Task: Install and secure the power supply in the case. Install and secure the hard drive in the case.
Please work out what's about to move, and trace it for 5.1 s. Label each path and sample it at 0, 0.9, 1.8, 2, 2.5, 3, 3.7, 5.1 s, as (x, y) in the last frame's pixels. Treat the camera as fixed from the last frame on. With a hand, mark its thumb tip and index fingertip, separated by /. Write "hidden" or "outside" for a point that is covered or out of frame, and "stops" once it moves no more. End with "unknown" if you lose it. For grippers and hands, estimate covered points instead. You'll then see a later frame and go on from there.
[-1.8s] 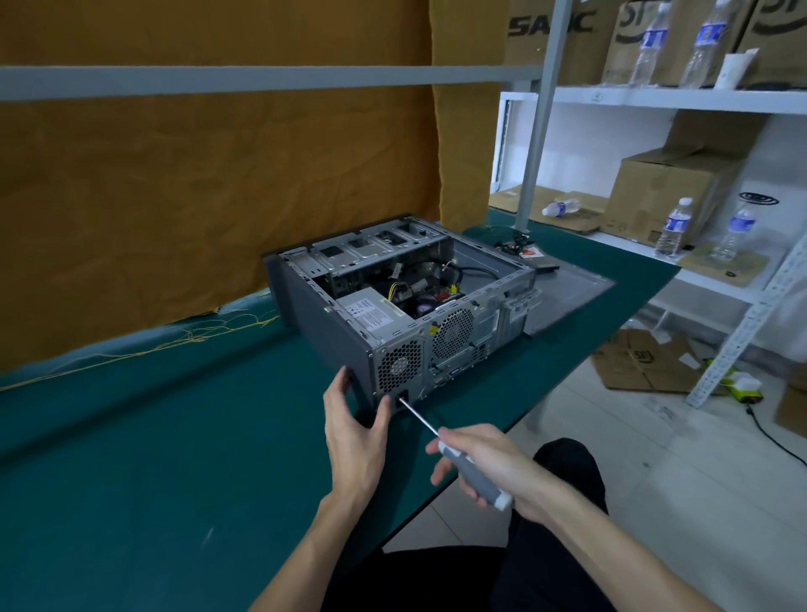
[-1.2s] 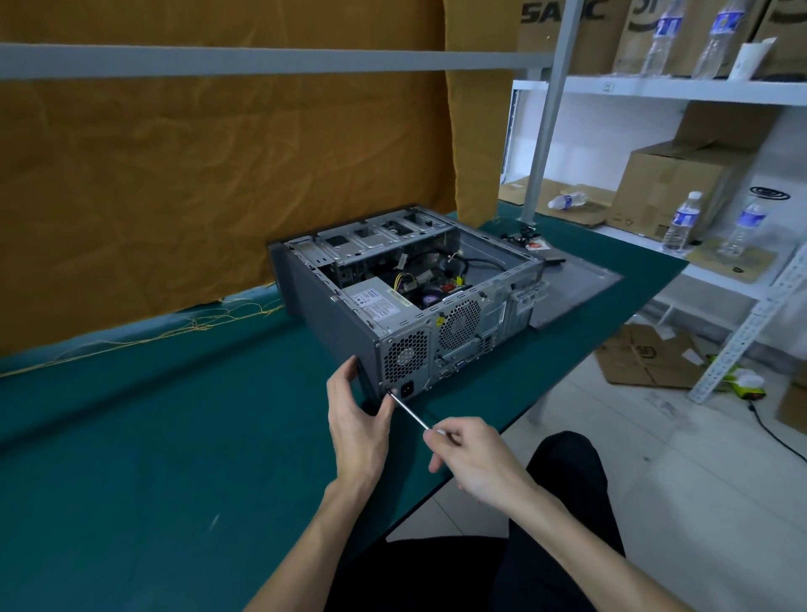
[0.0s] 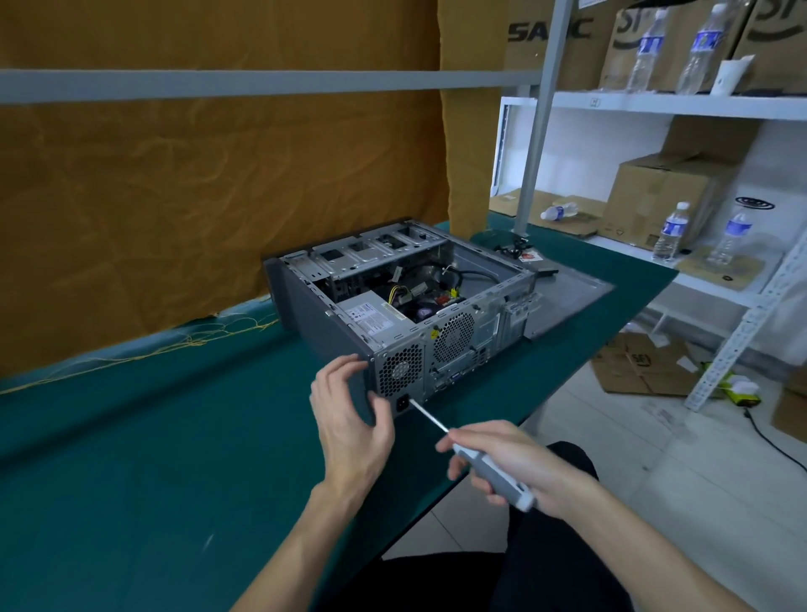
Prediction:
gray and white screwdriver: (472, 457) (512, 285) (509, 292) (509, 292) (509, 292) (509, 292) hidden hidden
hard drive with red and white label: (535, 261) (535, 261) (535, 261) (535, 261) (533, 249) (511, 197) (411, 180) (438, 219)
coiled black cable: (516, 247) (516, 247) (513, 227) (517, 222) (497, 212) stops
left hand: (370, 393)/(362, 363) (433, 253)/(429, 241) (428, 246)/(425, 239) (426, 249)/(425, 240) (427, 249)/(426, 239) (437, 218)/(439, 224) (401, 160)/(393, 161) (413, 224)/(414, 229)
right hand: (446, 436)/(438, 451) (519, 288)/(516, 284) (510, 264)/(510, 245) (510, 269)/(521, 239) (516, 259)/(536, 241) (502, 211)/(516, 191) (436, 168)/(432, 190) (471, 188)/(459, 206)

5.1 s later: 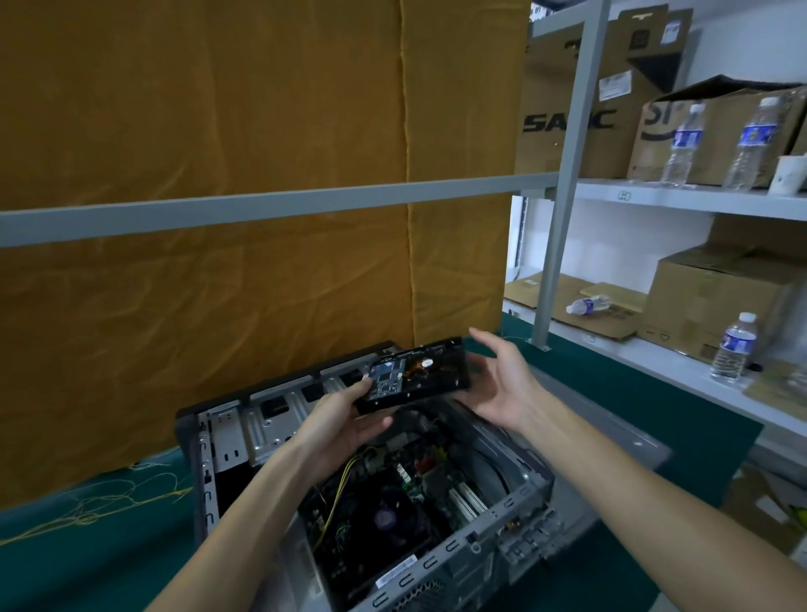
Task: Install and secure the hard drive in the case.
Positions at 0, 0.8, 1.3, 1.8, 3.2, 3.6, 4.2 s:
hard drive with red and white label: (412, 375) (404, 413) (424, 431) (422, 439) (398, 414) (399, 410) (409, 409)
left hand: (375, 382)/(380, 384) (384, 398)/(387, 409) (399, 423)/(406, 432) (384, 444)/(396, 447) (391, 430)/(395, 427) (393, 421)/(383, 399) (397, 421)/(391, 393)
right hand: (457, 337)/(443, 354) (411, 378)/(416, 379) (445, 433)/(440, 423) (434, 483)/(449, 409) (404, 414)/(429, 389) (408, 414)/(429, 380) (422, 381)/(434, 386)

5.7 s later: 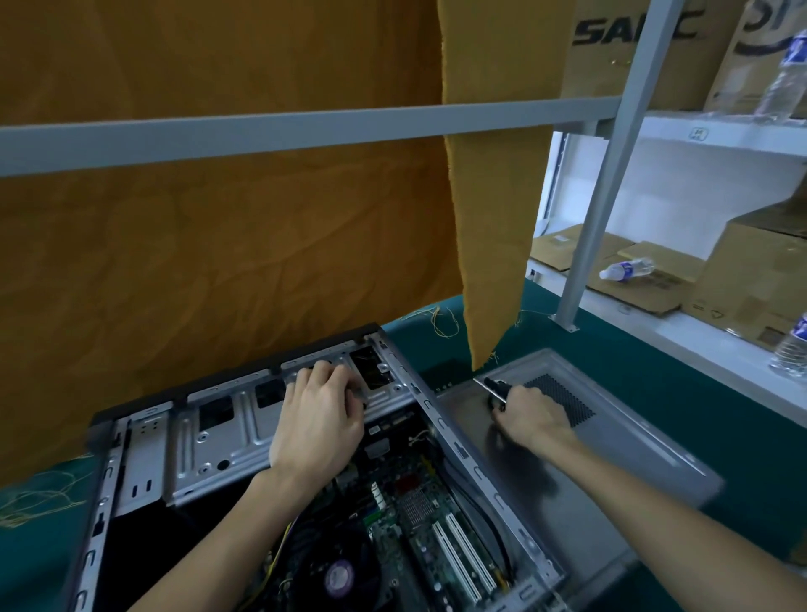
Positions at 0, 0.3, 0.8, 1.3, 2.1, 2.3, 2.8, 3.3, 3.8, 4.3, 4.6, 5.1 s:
gray and white screwdriver: (498, 395) (442, 379) (434, 366) (399, 367) (345, 391) (341, 392) (349, 383) (365, 339) (322, 308) (297, 320) (283, 330) (293, 329)
small screw: hidden hidden hidden (348, 328) (280, 326) (268, 330) (278, 334) (276, 341) (318, 383) (310, 391) (297, 400) (301, 400)
left hand: (350, 391)/(359, 388) (350, 392)/(361, 390) (351, 390)/(361, 389) (346, 341)/(353, 325) (273, 338)/(279, 332) (268, 331)/(280, 323) (272, 331)/(287, 324) (268, 343)/(282, 341) (323, 392)/(321, 368) (295, 380)/(308, 380) (317, 423)/(329, 434) (346, 454)/(344, 450)
right hand: (501, 402)/(513, 406) (460, 384)/(457, 385) (444, 377)/(442, 385) (346, 332)/(346, 341) (321, 390)/(332, 383) (318, 395)/(335, 385) (333, 390)/(343, 376) (368, 338)/(376, 325) (301, 288)/(322, 268) (274, 308)/(289, 280) (278, 318)/(257, 295) (296, 310)/(270, 303)

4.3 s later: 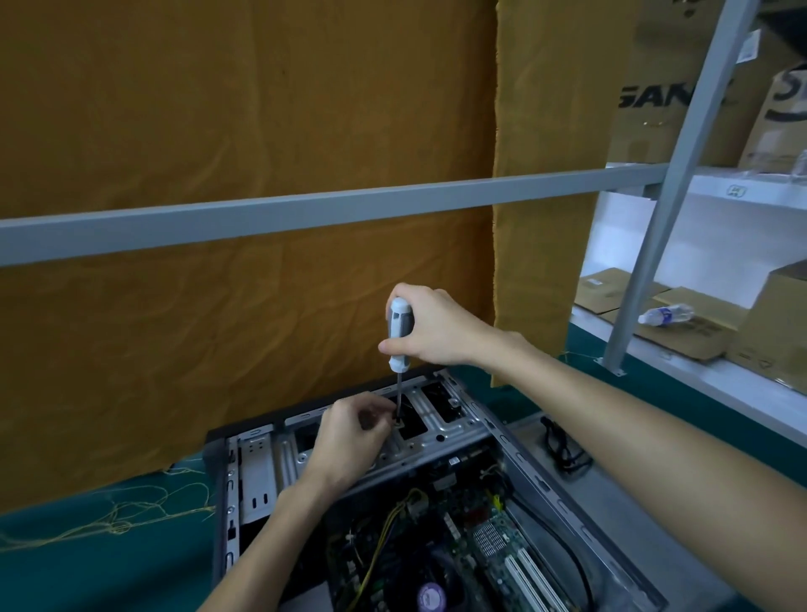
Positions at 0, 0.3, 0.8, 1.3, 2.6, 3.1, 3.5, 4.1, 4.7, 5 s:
left hand: (385, 410)/(397, 411) (411, 451)/(419, 462) (431, 482)/(430, 479) (437, 486)/(434, 478) (433, 486)/(430, 477) (415, 475)/(424, 467) (414, 474)/(422, 468) (413, 475)/(425, 468) (415, 467)/(431, 468) (411, 466)/(427, 464)
right hand: (380, 346)/(392, 323) (387, 355)/(370, 335) (400, 348)/(379, 342) (367, 326)/(387, 314) (373, 337)/(379, 311) (382, 345)/(382, 317) (376, 337)/(404, 336) (371, 342)/(397, 338) (352, 335)/(361, 341) (354, 317)/(375, 339)

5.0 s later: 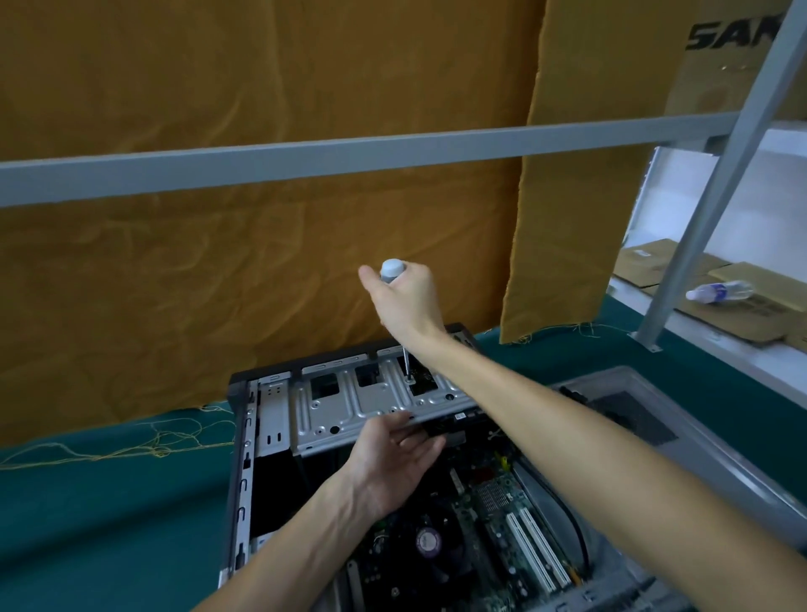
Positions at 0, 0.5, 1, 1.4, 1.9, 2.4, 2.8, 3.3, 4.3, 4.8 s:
gray and white screwdriver: (400, 321) (401, 322) (406, 323) (407, 321) (410, 321) (415, 320) (412, 322) (409, 323) (537, 377) (525, 376)
left hand: (418, 420)/(434, 420) (418, 420)/(436, 427) (413, 417)/(423, 441) (416, 352)/(414, 363) (413, 351)/(417, 358) (446, 442)/(410, 354) (443, 435)/(401, 345) (445, 433)/(401, 347) (446, 373)/(438, 348) (446, 373)/(440, 347)
right hand: (367, 271)/(386, 294) (367, 282)/(387, 293) (376, 288)/(383, 295) (391, 309)/(391, 289) (372, 307)/(388, 304) (387, 290)/(400, 298) (383, 292)/(395, 305) (383, 294)/(387, 309) (534, 382)/(540, 384) (544, 376)/(533, 381)

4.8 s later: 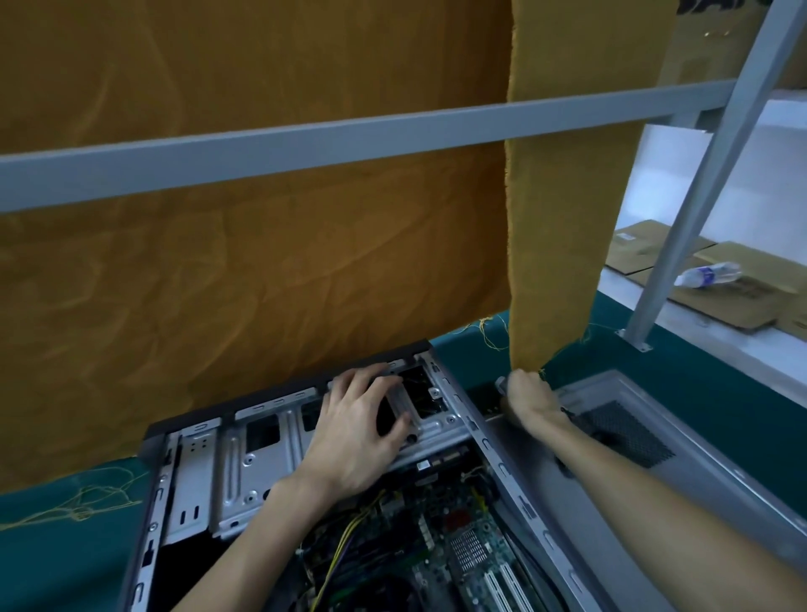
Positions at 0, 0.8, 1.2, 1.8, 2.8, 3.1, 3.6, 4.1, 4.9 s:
gray and white screwdriver: (504, 390) (443, 380) (483, 363) (491, 363) (448, 330) (449, 328) (432, 330) (443, 330) (439, 326)
small screw: hidden (388, 298) (382, 371) (398, 388) (435, 390) (434, 392) (434, 396) stops
left hand: (407, 409)/(401, 375) (386, 311)/(393, 297) (379, 380)/(384, 360) (399, 395)/(394, 385) (422, 397)/(426, 357) (435, 404)/(430, 359) (463, 462)/(429, 370) (452, 466)/(430, 385) (452, 463)/(432, 386)
right hand: (525, 391)/(514, 395) (384, 301)/(393, 315) (513, 319)/(509, 326) (530, 328)/(521, 336) (440, 267)/(442, 288) (440, 266)/(441, 285) (404, 276)/(425, 289) (415, 294)/(441, 281) (422, 310)/(426, 280)

